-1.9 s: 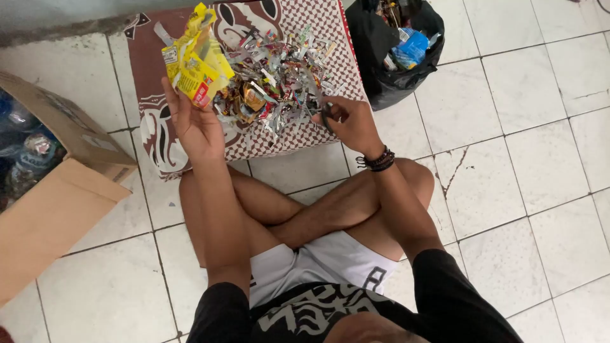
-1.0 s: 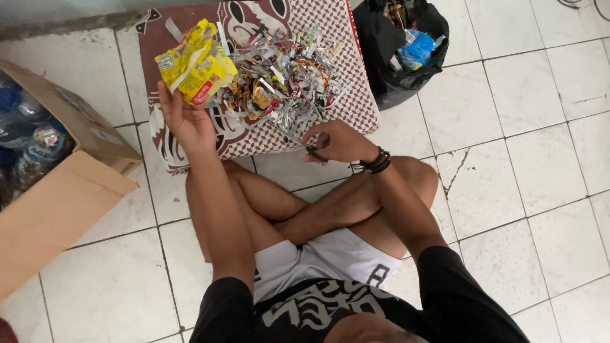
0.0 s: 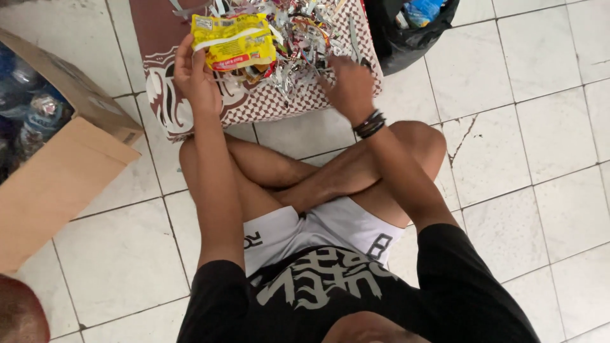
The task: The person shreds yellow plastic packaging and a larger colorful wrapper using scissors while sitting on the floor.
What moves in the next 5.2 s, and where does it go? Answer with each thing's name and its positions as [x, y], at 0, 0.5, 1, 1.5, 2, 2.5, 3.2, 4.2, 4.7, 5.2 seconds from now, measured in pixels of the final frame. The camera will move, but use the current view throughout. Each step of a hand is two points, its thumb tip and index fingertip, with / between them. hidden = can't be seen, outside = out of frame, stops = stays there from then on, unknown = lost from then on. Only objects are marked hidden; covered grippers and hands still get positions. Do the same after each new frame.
yellow plastic noodle wrapper: [234, 42] [238, 42] [227, 29] [226, 37] [224, 36] [224, 38] [215, 31] [205, 14] [248, 9] [266, 23]
left hand: [200, 50]/[189, 37] [202, 49]/[194, 37] [169, 57]/[183, 33] [163, 62]/[181, 34] [157, 58]/[182, 29] [151, 61]/[179, 30] [142, 61]/[166, 27] [130, 50]/[157, 4] [209, 27]/[198, 4] [231, 38]/[217, 19]
right hand: [315, 77]/[326, 63] [267, 72]/[269, 69] [245, 117]/[239, 104] [248, 115]/[243, 108] [220, 123]/[216, 116] [221, 121]/[216, 114] [217, 102]/[216, 109] [216, 93]/[214, 84] [312, 34]/[304, 27] [333, 45]/[333, 46]

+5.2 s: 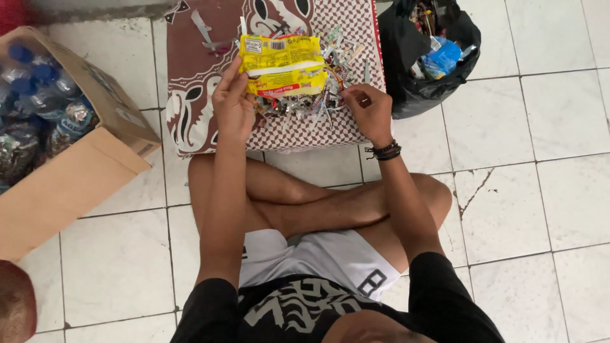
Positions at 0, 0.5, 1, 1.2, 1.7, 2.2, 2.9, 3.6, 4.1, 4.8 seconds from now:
yellow plastic noodle wrapper: [282, 66] [271, 77] [281, 91] [279, 87] [282, 83] [284, 91] [277, 95] [284, 98] [283, 92] [284, 99]
black-handled scissors: [367, 81] [367, 81] [374, 97] [378, 95] [365, 99] [349, 113] [342, 127] [346, 121] [356, 105] [340, 71]
left hand: [247, 76]/[238, 58] [235, 87]/[232, 72] [249, 94]/[244, 80] [249, 93]/[245, 80] [257, 96]/[251, 85] [260, 97]/[251, 82] [251, 95]/[244, 78] [259, 99]/[249, 75] [260, 98]/[248, 73] [253, 97]/[252, 91]
right hand: [343, 92]/[344, 93] [373, 93]/[374, 88] [368, 117]/[381, 103] [374, 114]/[377, 96] [348, 110]/[345, 105] [341, 117]/[343, 131] [345, 138]/[336, 137] [349, 132]/[338, 129] [358, 119]/[347, 117] [308, 88]/[319, 79]

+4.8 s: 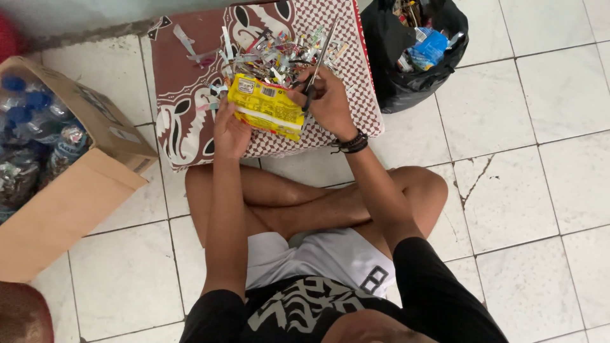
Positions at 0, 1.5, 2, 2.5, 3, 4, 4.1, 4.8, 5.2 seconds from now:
yellow plastic noodle wrapper: [267, 106] [278, 87] [237, 76] [249, 83] [242, 83] [244, 87] [245, 85] [251, 88] [254, 87]
black-handled scissors: [315, 74] [353, 92] [322, 139] [317, 141] [312, 141] [311, 142] [311, 142] [316, 140] [317, 137]
left hand: [237, 106]/[235, 100] [298, 105]/[288, 95] [254, 84]/[246, 76] [270, 96]/[257, 82] [276, 93]/[262, 79] [271, 95]/[263, 82] [269, 95]/[262, 84] [281, 101]/[264, 85] [291, 104]/[269, 82]
right hand: [289, 93]/[299, 83] [311, 103]/[327, 93] [324, 155]/[311, 161] [324, 157]/[301, 161] [314, 156]/[296, 162] [304, 162]/[291, 155] [309, 163]/[293, 157] [312, 157]/[297, 157] [321, 154]/[299, 156]

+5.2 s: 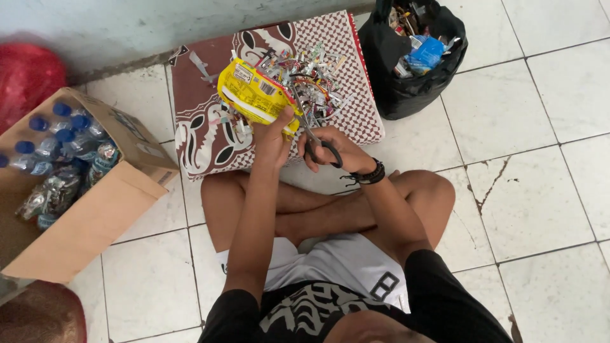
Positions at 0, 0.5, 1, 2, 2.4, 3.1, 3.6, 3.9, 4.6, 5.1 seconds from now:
yellow plastic noodle wrapper: [257, 95] [253, 95] [251, 97] [272, 102] [283, 108] [285, 110] [284, 104] [281, 103] [272, 86] [261, 82]
black-handled scissors: [310, 133] [309, 132] [305, 132] [315, 130] [320, 127] [317, 133] [318, 130] [318, 134] [323, 121] [320, 122]
left hand: [290, 108]/[271, 90] [288, 108]/[262, 87] [291, 114]/[270, 92] [303, 140]/[298, 106] [305, 153]/[303, 111] [303, 154]/[306, 129] [304, 140]/[299, 112] [301, 139]/[294, 111] [279, 125]/[266, 95] [269, 97]/[231, 74]
right hand: [312, 148]/[295, 152] [303, 144]/[295, 150] [302, 142]/[295, 156] [311, 143]/[307, 149] [317, 140]/[310, 146] [307, 148]/[304, 146] [321, 135]/[307, 153] [317, 143]/[310, 157] [315, 133]/[320, 147] [308, 136]/[311, 140]

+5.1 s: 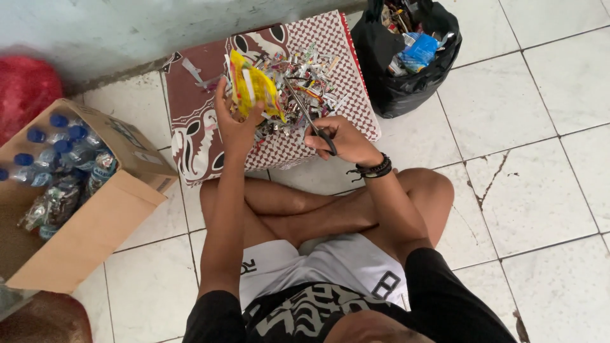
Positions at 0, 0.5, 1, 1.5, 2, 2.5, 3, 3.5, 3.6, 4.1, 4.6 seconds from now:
yellow plastic noodle wrapper: [254, 88] [260, 69] [292, 94] [308, 103] [297, 95] [294, 91] [290, 113] [296, 122] stops
black-handled scissors: [314, 127] [327, 101] [345, 99] [336, 104] [356, 93] [373, 101] [345, 106] [346, 107] [348, 107] [347, 103] [312, 142]
left hand: [262, 102]/[223, 81] [274, 96]/[259, 87] [318, 122]/[305, 108] [309, 119]/[304, 104] [275, 100]/[277, 101] [255, 94]/[264, 88] [279, 142]/[272, 126] [267, 131]/[266, 125] [271, 133]/[266, 125] [279, 134]/[268, 126] [296, 130]/[294, 122]
right hand: [301, 141]/[305, 144] [309, 112]/[312, 116] [307, 115]/[322, 103] [305, 123]/[316, 100] [320, 112]/[329, 92] [335, 101]/[347, 84] [318, 128]/[325, 102] [324, 132]/[331, 108] [326, 131]/[332, 109] [329, 117]/[335, 101] [297, 144]/[309, 163]

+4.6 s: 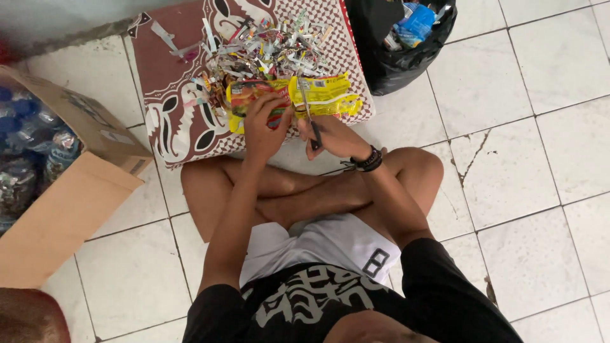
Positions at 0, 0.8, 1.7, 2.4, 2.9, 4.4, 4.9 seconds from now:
black-handled scissors: [311, 122] [298, 131] [306, 127] [308, 122] [310, 127] [311, 129] [311, 133]
left hand: [290, 107]/[287, 99] [292, 109]/[290, 103] [296, 116]/[295, 102] [288, 117]/[293, 100] [293, 119]/[281, 90] [274, 110]/[286, 109] [276, 110]/[281, 117]
right hand: [295, 124]/[305, 145] [284, 128]/[294, 165] [292, 125]/[302, 152] [295, 127]/[307, 146] [299, 137]/[306, 150] [300, 141]/[310, 155] [300, 146]/[308, 157]

